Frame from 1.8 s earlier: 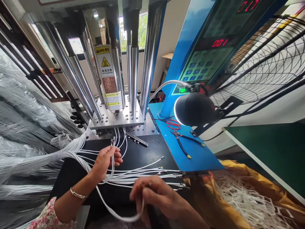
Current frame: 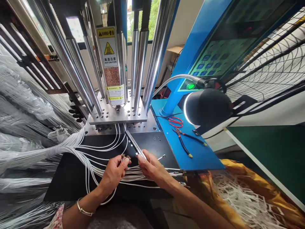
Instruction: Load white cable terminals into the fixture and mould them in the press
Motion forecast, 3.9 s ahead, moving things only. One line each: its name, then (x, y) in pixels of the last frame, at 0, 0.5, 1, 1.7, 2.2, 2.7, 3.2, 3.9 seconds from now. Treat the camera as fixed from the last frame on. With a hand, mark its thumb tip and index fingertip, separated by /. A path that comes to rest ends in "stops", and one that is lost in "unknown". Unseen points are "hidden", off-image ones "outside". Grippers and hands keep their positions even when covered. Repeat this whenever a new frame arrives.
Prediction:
slotted metal fixture bar: (135, 145) (129, 146) (126, 148) (126, 148) (126, 149) (127, 147) (125, 151) (125, 150)
left hand: (130, 158)/(130, 163) (132, 159)/(132, 167) (132, 160)/(130, 169) (132, 160)/(131, 168) (132, 159)/(131, 168) (125, 154)/(127, 160) (124, 154)/(125, 162) (121, 152)/(125, 159)
right hand: (139, 154)/(141, 160) (135, 151)/(137, 162) (133, 154)/(137, 163) (134, 155)/(138, 164) (133, 156)/(137, 165) (135, 155)/(138, 163) (133, 159)/(137, 167) (134, 158)/(136, 166)

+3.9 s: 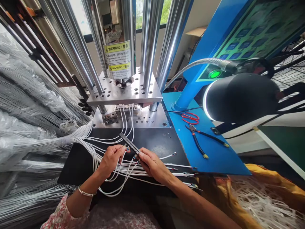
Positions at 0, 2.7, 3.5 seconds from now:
slotted metal fixture bar: (130, 144) (145, 149) (141, 143)
slotted metal fixture bar: (127, 106) (132, 128) (139, 129)
bunch of white cables with terminals: (129, 160) (131, 158) (134, 153)
right hand: (138, 152)/(141, 161) (146, 128)/(146, 133) (152, 163)/(148, 155)

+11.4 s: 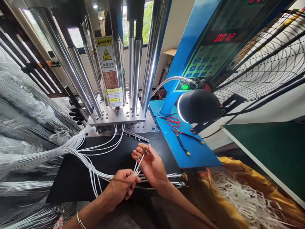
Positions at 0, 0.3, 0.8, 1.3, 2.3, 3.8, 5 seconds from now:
slotted metal fixture bar: (136, 137) (136, 137) (134, 135) (133, 146) (125, 148) (123, 151) (123, 152)
bunch of white cables with terminals: (139, 164) (132, 170) (127, 167) (125, 162) (125, 166) (124, 170) (123, 170)
left hand: (138, 172)/(139, 181) (137, 166)/(135, 178) (131, 162)/(133, 169) (130, 158)/(131, 163) (129, 158)/(129, 164) (123, 154)/(125, 160) (119, 153)/(120, 160)
right hand: (145, 148)/(136, 151) (133, 162)/(126, 159) (145, 140)/(140, 135) (135, 153)/(137, 155) (133, 153)/(136, 160) (132, 157)/(136, 165) (132, 159)/(135, 167)

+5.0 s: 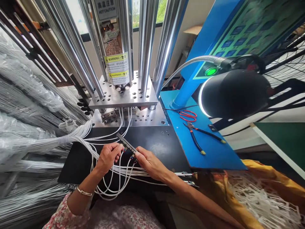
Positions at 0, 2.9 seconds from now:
slotted metal fixture bar: (127, 144) (147, 155)
bunch of white cables with terminals: (125, 162) (132, 164)
left hand: (123, 145)/(124, 151) (106, 144)/(116, 144)
right hand: (135, 152)/(138, 160) (151, 163)/(142, 148)

